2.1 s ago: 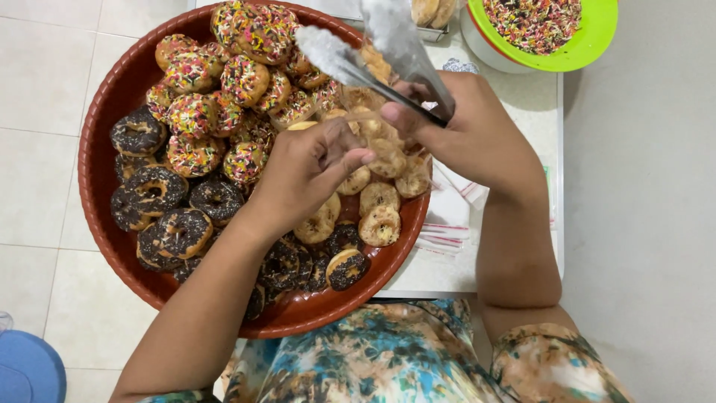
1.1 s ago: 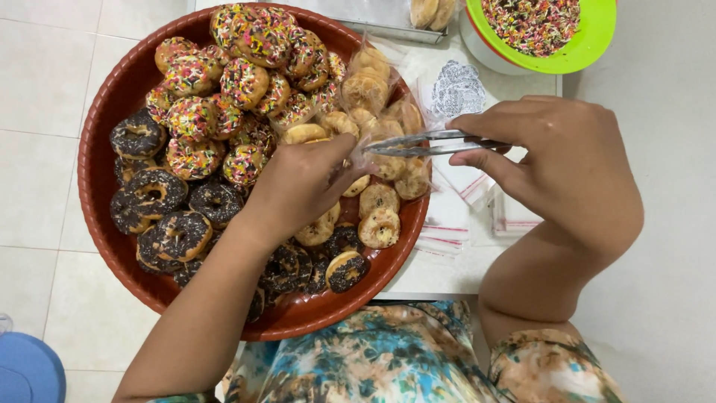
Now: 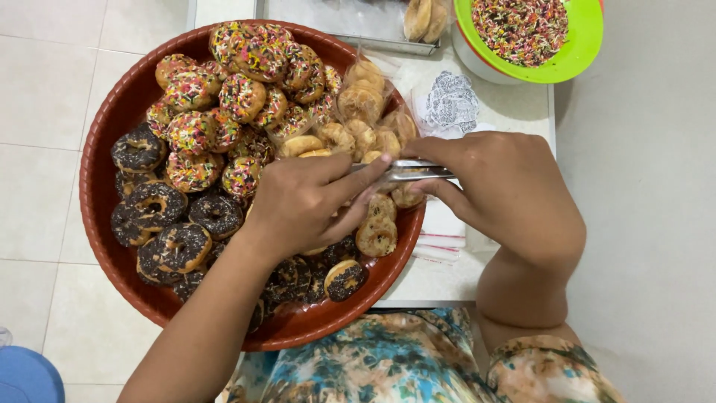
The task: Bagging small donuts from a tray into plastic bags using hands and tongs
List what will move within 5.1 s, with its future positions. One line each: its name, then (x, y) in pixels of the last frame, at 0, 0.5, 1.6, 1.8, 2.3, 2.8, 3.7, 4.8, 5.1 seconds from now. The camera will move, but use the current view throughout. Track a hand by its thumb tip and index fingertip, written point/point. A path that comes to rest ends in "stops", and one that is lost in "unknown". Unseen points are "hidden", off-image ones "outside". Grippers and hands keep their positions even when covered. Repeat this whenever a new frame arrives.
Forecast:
metal tongs: (405, 170) (405, 175) (407, 167) (419, 166) (445, 159) (440, 151) (412, 153) (420, 148) (427, 145)
clear plastic bag: (386, 177) (391, 181) (393, 179) (398, 180) (403, 170) (398, 157) (385, 165) (383, 158) (384, 152)
left hand: (367, 190)/(389, 158) (373, 186)/(391, 165) (385, 190)/(393, 168) (372, 172)/(382, 155) (360, 165)/(354, 171) (351, 156)/(357, 153) (361, 175)/(372, 176) (331, 137)/(331, 160) (334, 141)/(330, 159)
right hand: (408, 186)/(407, 151) (404, 189)/(410, 158) (422, 183)/(428, 139) (431, 183)/(439, 151) (465, 178)/(470, 144) (456, 172)/(473, 136) (430, 168)/(440, 131) (437, 163)/(452, 137) (436, 172)/(447, 125)

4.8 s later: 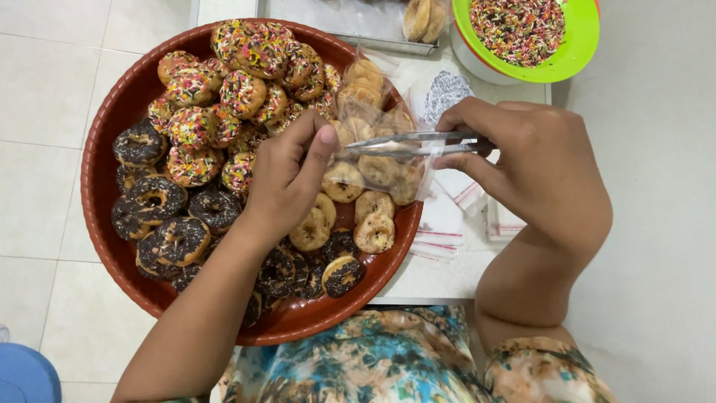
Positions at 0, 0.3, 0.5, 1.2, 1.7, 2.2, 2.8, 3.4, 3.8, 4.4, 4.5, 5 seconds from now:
metal tongs: (416, 143) (424, 140) (425, 140) (417, 148) (408, 151) (414, 146) (377, 195) (323, 210) (380, 188) (401, 180) (400, 185) (383, 186)
clear plastic bag: (380, 153) (381, 147) (382, 148) (376, 151) (374, 153) (362, 141) (295, 85) (298, 84) (303, 89) (307, 88) (308, 86) (313, 90)
plain golden mini donut: (264, 209) (264, 209) (264, 209) (264, 209) (264, 209) (264, 209) (264, 209) (264, 209) (314, 195) (337, 185) stops
left hand: (329, 131)/(329, 155) (332, 136)/(328, 153) (336, 141)/(332, 157) (356, 153)/(354, 138) (349, 148)/(348, 141) (351, 151)/(346, 143) (259, 109)/(254, 97) (268, 106)/(263, 97) (273, 109)/(268, 100) (282, 108)/(278, 96) (281, 107)/(280, 97) (287, 105)/(283, 94)
right hand: (433, 158)/(448, 132) (432, 167)/(443, 120) (435, 162)/(445, 129) (414, 170)/(431, 119) (419, 168)/(430, 116) (419, 166)/(435, 118) (387, 222)/(389, 170) (336, 234)/(342, 195) (394, 206)/(392, 166) (412, 206)/(412, 161) (410, 211)/(419, 167) (397, 210)/(405, 179)

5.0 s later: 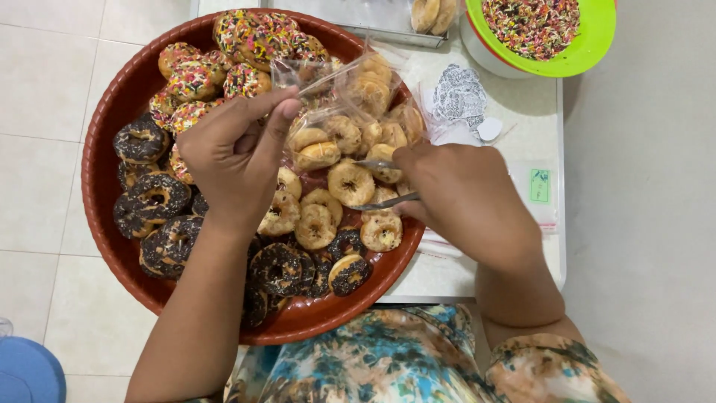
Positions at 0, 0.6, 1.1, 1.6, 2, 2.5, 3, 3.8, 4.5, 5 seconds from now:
metal tongs: (392, 185) (512, 148) (498, 147) (485, 155) (480, 157) (474, 159) (473, 160) (465, 161) (440, 169) (428, 168)
clear plastic bag: (322, 86) (340, 112) (347, 121) (350, 127) (353, 134) (355, 139) (355, 140) (356, 149) (358, 164) (350, 165)
plain golden mini donut: (350, 182) (412, 128) (403, 132) (396, 147) (397, 146) (398, 147) (394, 149) (394, 154) (374, 169) (360, 169)
left hand: (295, 102)/(291, 90) (327, 124)/(325, 112) (339, 132)/(337, 126) (342, 135)/(337, 135) (349, 141)/(341, 145) (351, 147)/(341, 152) (356, 151)/(347, 148) (366, 159)/(347, 159) (366, 184)/(339, 136) (361, 181)/(331, 157)
right hand: (405, 209)/(415, 177) (500, 192)/(520, 115) (487, 191)/(506, 119) (482, 196)/(490, 131) (478, 192)/(490, 135) (475, 192)/(481, 134) (471, 194)/(478, 134) (469, 194)/(472, 138) (452, 190)/(445, 148) (436, 183)/(430, 147)

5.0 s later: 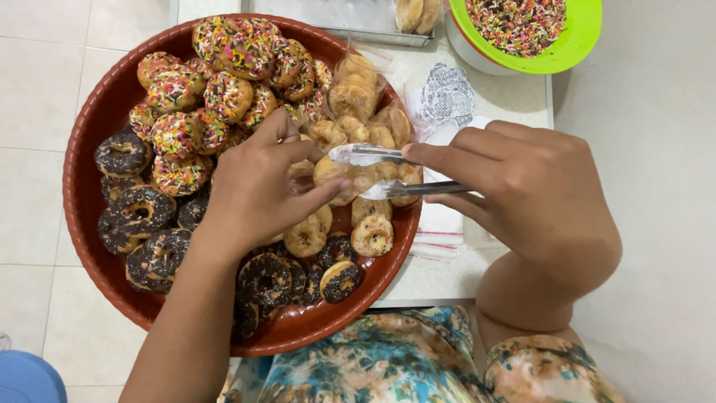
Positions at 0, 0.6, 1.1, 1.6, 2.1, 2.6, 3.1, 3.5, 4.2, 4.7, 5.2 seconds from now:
metal tongs: (412, 172) (569, 49) (436, 36) (379, 55) (377, 51) (363, 66) (389, 52) (387, 66) (398, 64) (383, 81) (402, 69)
clear plastic bag: (336, 170) (329, 145) (325, 144) (327, 137) (329, 137) (328, 141) (350, 151) (353, 153) (359, 166) (349, 171) (342, 167)
plain golden mini donut: (342, 177) (333, 141) (330, 141) (326, 135) (326, 134) (325, 138) (341, 138) (344, 144) (359, 166) (346, 174) (340, 170)
left hand: (347, 187)/(316, 163) (344, 157)/(303, 143) (342, 155)/(300, 156) (335, 150)/(302, 150) (340, 152)/(316, 137) (343, 155)/(318, 131) (342, 159)/(301, 163) (339, 158)/(311, 163) (320, 152)/(318, 159) (309, 145)/(309, 148) (313, 152)/(313, 155)
right hand: (421, 188)/(413, 151) (516, 51)/(569, 46) (437, 77)/(433, 79) (356, 146)/(374, 122) (354, 137)/(365, 119) (351, 136)/(368, 134) (375, 121)/(390, 124) (379, 132)/(390, 129) (384, 126)/(392, 118) (380, 135)/(368, 137) (370, 151)/(375, 121)

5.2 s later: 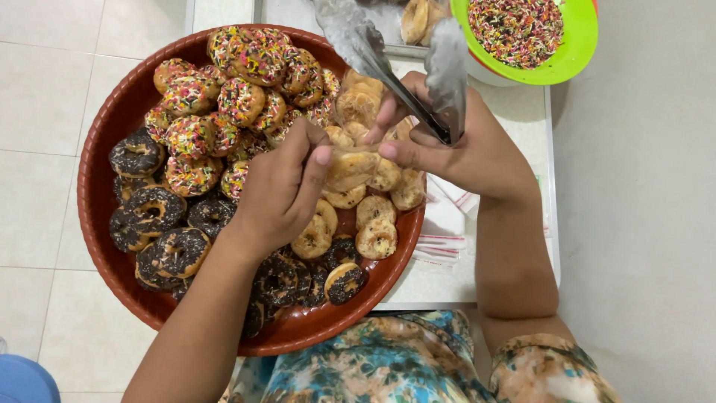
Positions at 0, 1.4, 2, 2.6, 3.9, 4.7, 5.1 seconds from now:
metal tongs: (412, 76) (379, 101) (367, 107) (373, 102) (362, 101) (371, 116) (382, 109)
clear plastic bag: (352, 168) (368, 170) (369, 170) (368, 171) (355, 165) (356, 175) (356, 171)
plain golden mini donut: (350, 170) (372, 170) (373, 171) (372, 172) (356, 166) (357, 177) (357, 173)
left hand: (325, 153)/(323, 156) (351, 175)/(349, 166) (352, 175)/(352, 163) (353, 175)/(351, 164) (331, 161)/(322, 156) (366, 191)/(341, 169) (365, 188)/(331, 167)
right hand: (379, 152)/(385, 125) (376, 158)/(377, 136) (374, 166)/(368, 134) (380, 154)/(387, 140) (375, 148)/(385, 141) (377, 168)/(386, 150) (381, 160)/(388, 147)

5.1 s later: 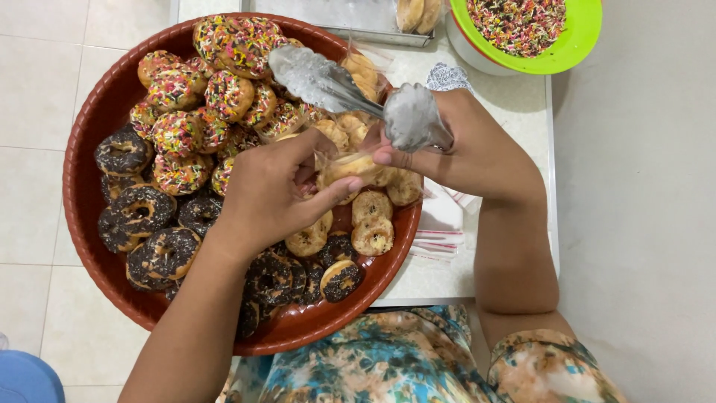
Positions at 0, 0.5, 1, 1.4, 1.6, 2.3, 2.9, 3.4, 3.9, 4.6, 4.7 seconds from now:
metal tongs: (375, 103) (391, 90) (446, 57) (443, 53) (418, 52) (338, 113) (462, 34) (376, 190) (353, 185) (368, 176) (373, 176)
clear plastic bag: (349, 168) (348, 166) (330, 137) (290, 116) (295, 118) (330, 161) (289, 104) (285, 100) (292, 104) stops
plain golden mini donut: (350, 170) (348, 168) (329, 143) (289, 126) (294, 128) (329, 164) (290, 115) stops
left hand: (359, 185)/(324, 164) (360, 189)/(343, 163) (338, 161)/(327, 135) (297, 130)/(267, 152) (303, 136)/(287, 121) (347, 177)/(313, 177) (300, 126)/(281, 123) (297, 117)/(273, 117) (303, 123)/(285, 89) (304, 122)/(278, 116) (302, 121)/(277, 120)
right hand: (374, 157)/(382, 143) (367, 148)/(390, 143) (397, 109)/(390, 90) (394, 109)/(398, 94) (384, 130)/(402, 100) (357, 158)/(350, 131) (507, 85)/(454, 69) (392, 220)/(401, 181) (396, 183)/(384, 190) (385, 202)/(398, 168) (391, 200)/(403, 170)

